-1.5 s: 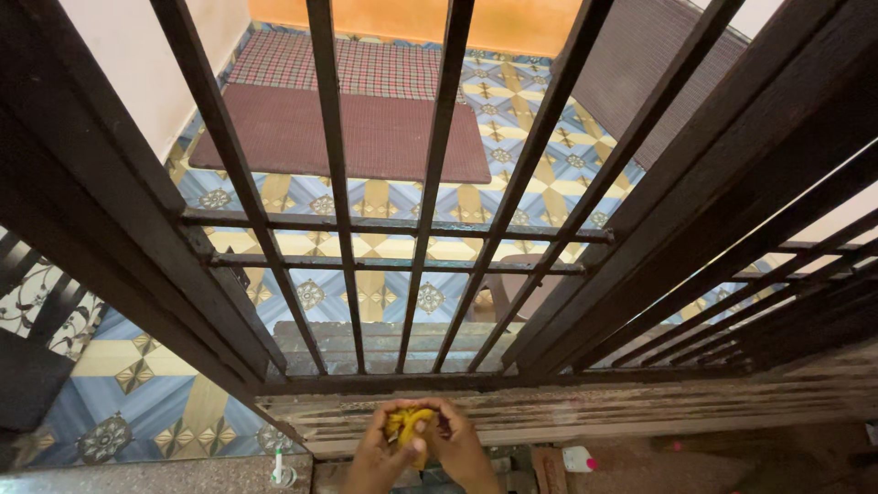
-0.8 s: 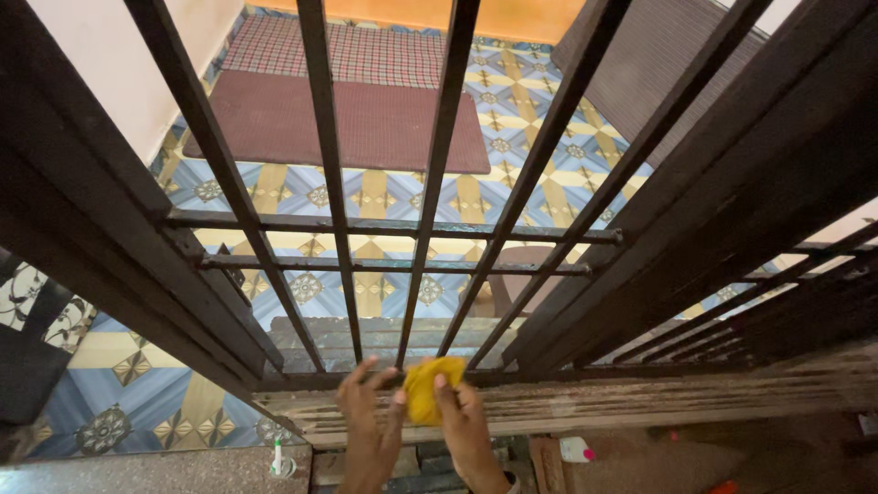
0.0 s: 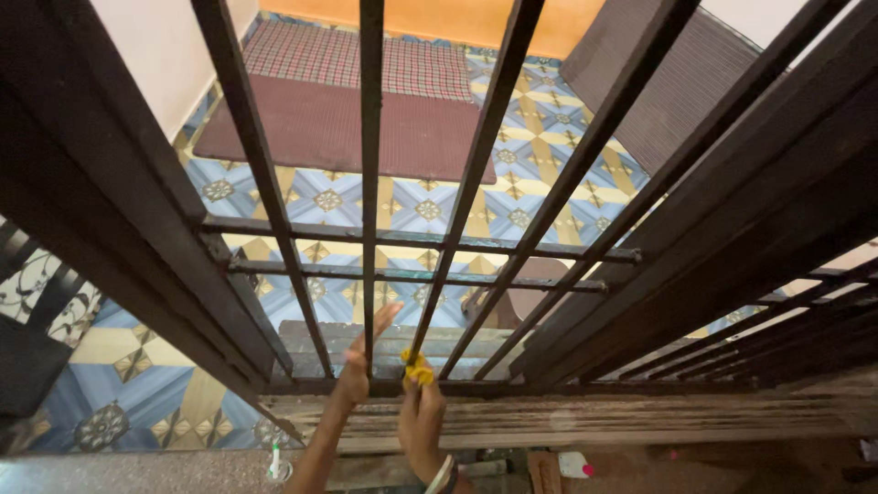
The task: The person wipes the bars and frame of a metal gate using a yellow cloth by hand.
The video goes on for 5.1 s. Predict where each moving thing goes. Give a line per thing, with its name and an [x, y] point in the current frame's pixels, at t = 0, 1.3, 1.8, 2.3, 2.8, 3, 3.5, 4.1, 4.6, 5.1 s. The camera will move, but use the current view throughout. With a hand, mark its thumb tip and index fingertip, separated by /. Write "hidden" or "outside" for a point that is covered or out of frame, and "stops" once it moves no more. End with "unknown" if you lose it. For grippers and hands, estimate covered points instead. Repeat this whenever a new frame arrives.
yellow cloth: [418, 368] [422, 357] [414, 359] [429, 322] [414, 356] [362, 328] [388, 388] [365, 346] [376, 359] [389, 347]
left hand: [348, 355]/[397, 308] [378, 306]/[388, 307] [379, 304]/[387, 306] [383, 312]/[383, 318] [350, 309]/[365, 319] [360, 321]/[370, 320] [357, 313]/[370, 324] [372, 328]/[373, 323] [357, 314]/[367, 329] [363, 313]/[379, 328]
right hand: [415, 373]/[417, 354] [414, 362]/[419, 345] [398, 367]/[423, 341] [422, 328]/[448, 295] [412, 371]/[419, 354] [349, 335]/[386, 301] [398, 389]/[393, 364] [361, 350]/[388, 308] [375, 356]/[381, 329] [382, 344]/[381, 325]

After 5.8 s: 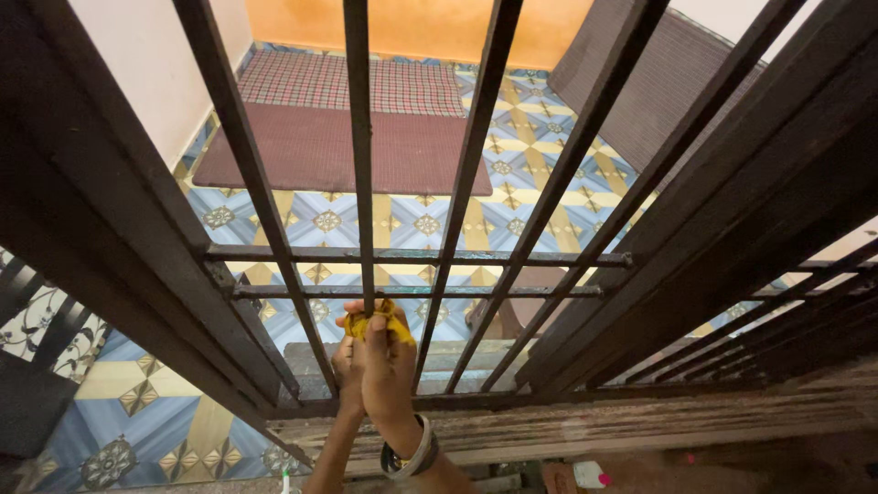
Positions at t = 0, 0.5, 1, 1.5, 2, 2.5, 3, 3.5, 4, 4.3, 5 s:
yellow cloth: [377, 324] [377, 356] [371, 372] [377, 385] [372, 407] [369, 409] [371, 410] [375, 413] [321, 408] [310, 395] [275, 322]
left hand: [365, 334]/[370, 344] [361, 335]/[375, 344] [372, 336]/[370, 352] [352, 337]/[370, 343] [347, 331]/[371, 341] [351, 334]/[371, 344] [366, 342]/[386, 340] [381, 416]/[366, 381] [329, 406]/[314, 398] [311, 393]/[310, 384] [294, 327]/[293, 317]
right hand: [381, 318]/[354, 308] [381, 351]/[366, 338] [375, 380]/[386, 344] [382, 395]/[387, 354] [381, 403]/[377, 375] [379, 405]/[381, 376] [378, 412]/[379, 368] [381, 415]/[378, 401] [472, 395]/[489, 376] [519, 359]/[539, 340] [523, 353]/[527, 349]

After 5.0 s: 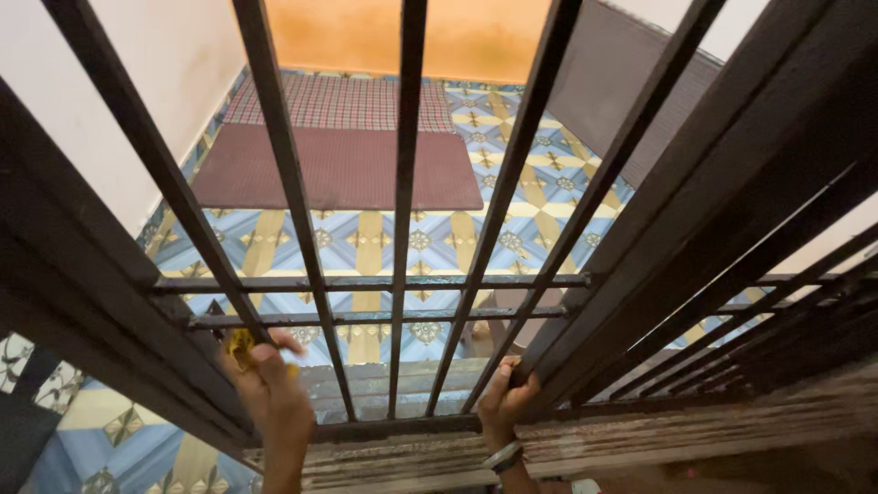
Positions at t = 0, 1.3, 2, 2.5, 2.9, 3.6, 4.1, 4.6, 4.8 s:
yellow cloth: [244, 349] [317, 402] [292, 354] [285, 350] [290, 403] [309, 397] [312, 403] [291, 395] [290, 398]
left hand: [261, 354]/[265, 342] [335, 392]/[327, 402] [321, 344]/[314, 348] [271, 372]/[282, 356] [291, 401]/[282, 391] [295, 407]/[285, 389] [301, 424]/[303, 398] [288, 405]/[274, 405] [284, 406]/[271, 406]
right hand: [506, 367]/[511, 362] [504, 372]/[529, 361] unknown

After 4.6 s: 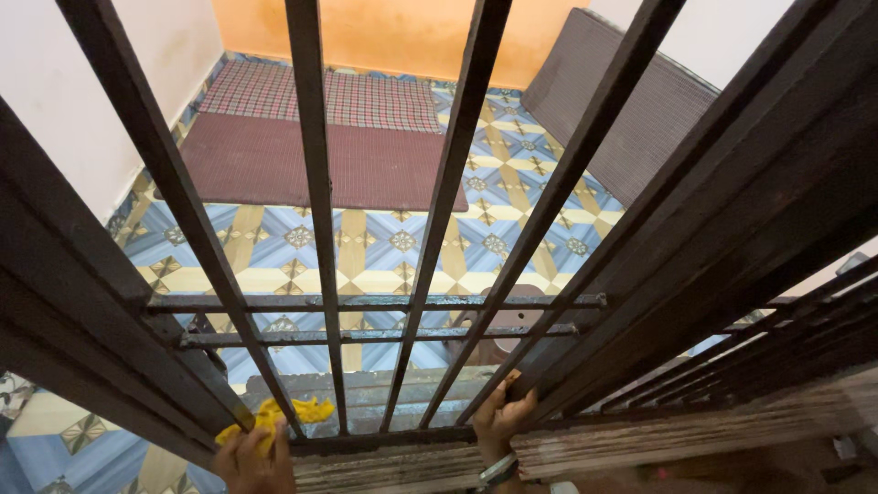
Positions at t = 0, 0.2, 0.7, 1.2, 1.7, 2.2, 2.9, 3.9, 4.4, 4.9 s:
yellow cloth: [274, 419] [273, 421] [273, 440] [217, 414] [270, 421] [233, 374] [272, 435] [292, 444] [278, 406] [300, 432]
left hand: [271, 428]/[256, 430] [266, 430]/[253, 432] [265, 456]/[239, 446] [242, 400]/[189, 411] [276, 429]/[241, 407] [240, 379]/[173, 351] [268, 442]/[256, 414] [296, 453]/[280, 419] [267, 408]/[270, 372] [283, 420]/[303, 400]

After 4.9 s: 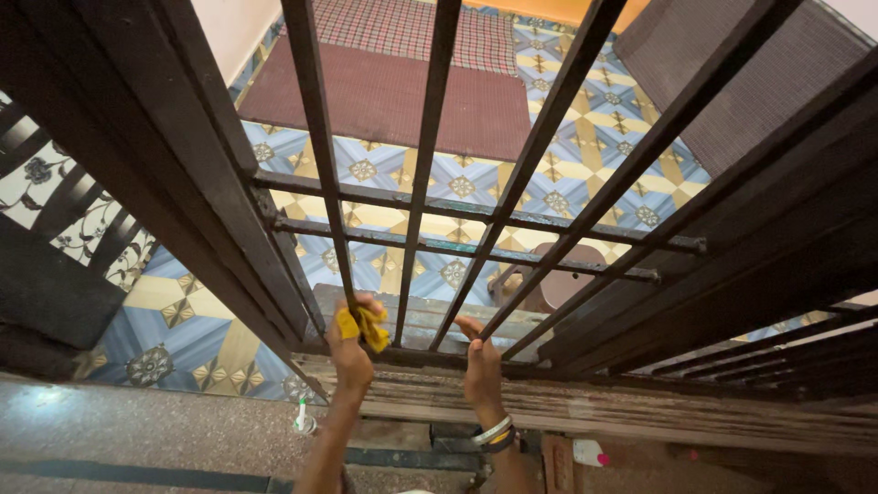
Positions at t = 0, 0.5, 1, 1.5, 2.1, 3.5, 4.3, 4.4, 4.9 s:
yellow cloth: [362, 327] [359, 326] [353, 329] [379, 343] [408, 300] [412, 340] [411, 332] [413, 303] [411, 339]
left hand: [349, 312]/[367, 300] [350, 323]/[360, 300] [347, 327]/[349, 298] [401, 349]/[388, 321] [398, 303]/[410, 268] [402, 338]/[407, 308] [394, 323]/[409, 288] [400, 306]/[405, 264] [403, 331]/[398, 300]
right hand: [479, 343]/[462, 319] [507, 339]/[467, 310] [514, 328]/[512, 298] [510, 329]/[505, 297] [507, 330]/[498, 299] [503, 327]/[477, 298] [503, 327]/[472, 301] stops

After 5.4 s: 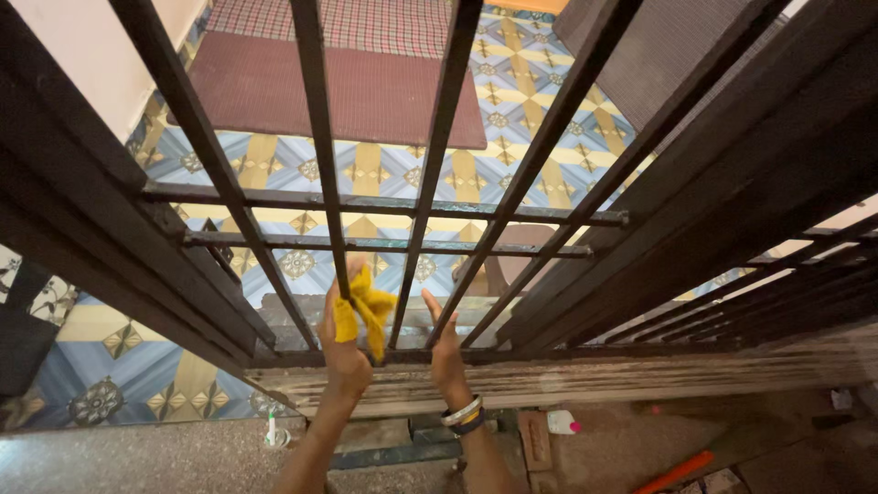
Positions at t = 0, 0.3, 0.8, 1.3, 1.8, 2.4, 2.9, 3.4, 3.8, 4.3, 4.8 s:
yellow cloth: [364, 309] [367, 343] [362, 317] [359, 335] [364, 337] [358, 309] [364, 339] [355, 317] [357, 342] [355, 316] [345, 344]
left hand: [345, 308]/[355, 270] [344, 328]/[366, 307] [349, 304]/[368, 286] [346, 314]/[368, 313] [344, 313]/[367, 316] [344, 294]/[351, 268] [363, 339]/[364, 319] [347, 323]/[334, 296] [349, 339]/[346, 315] [352, 310]/[341, 283] [352, 363]/[346, 350]
right hand: [457, 314]/[426, 291] [456, 314]/[425, 292] [455, 314]/[424, 293] [455, 313]/[421, 294] [453, 316]/[419, 299] [455, 314]/[416, 301] [457, 316]/[415, 303] [457, 315]/[416, 307] [456, 313]/[414, 306] [455, 318]/[421, 302] [456, 317]/[426, 297]

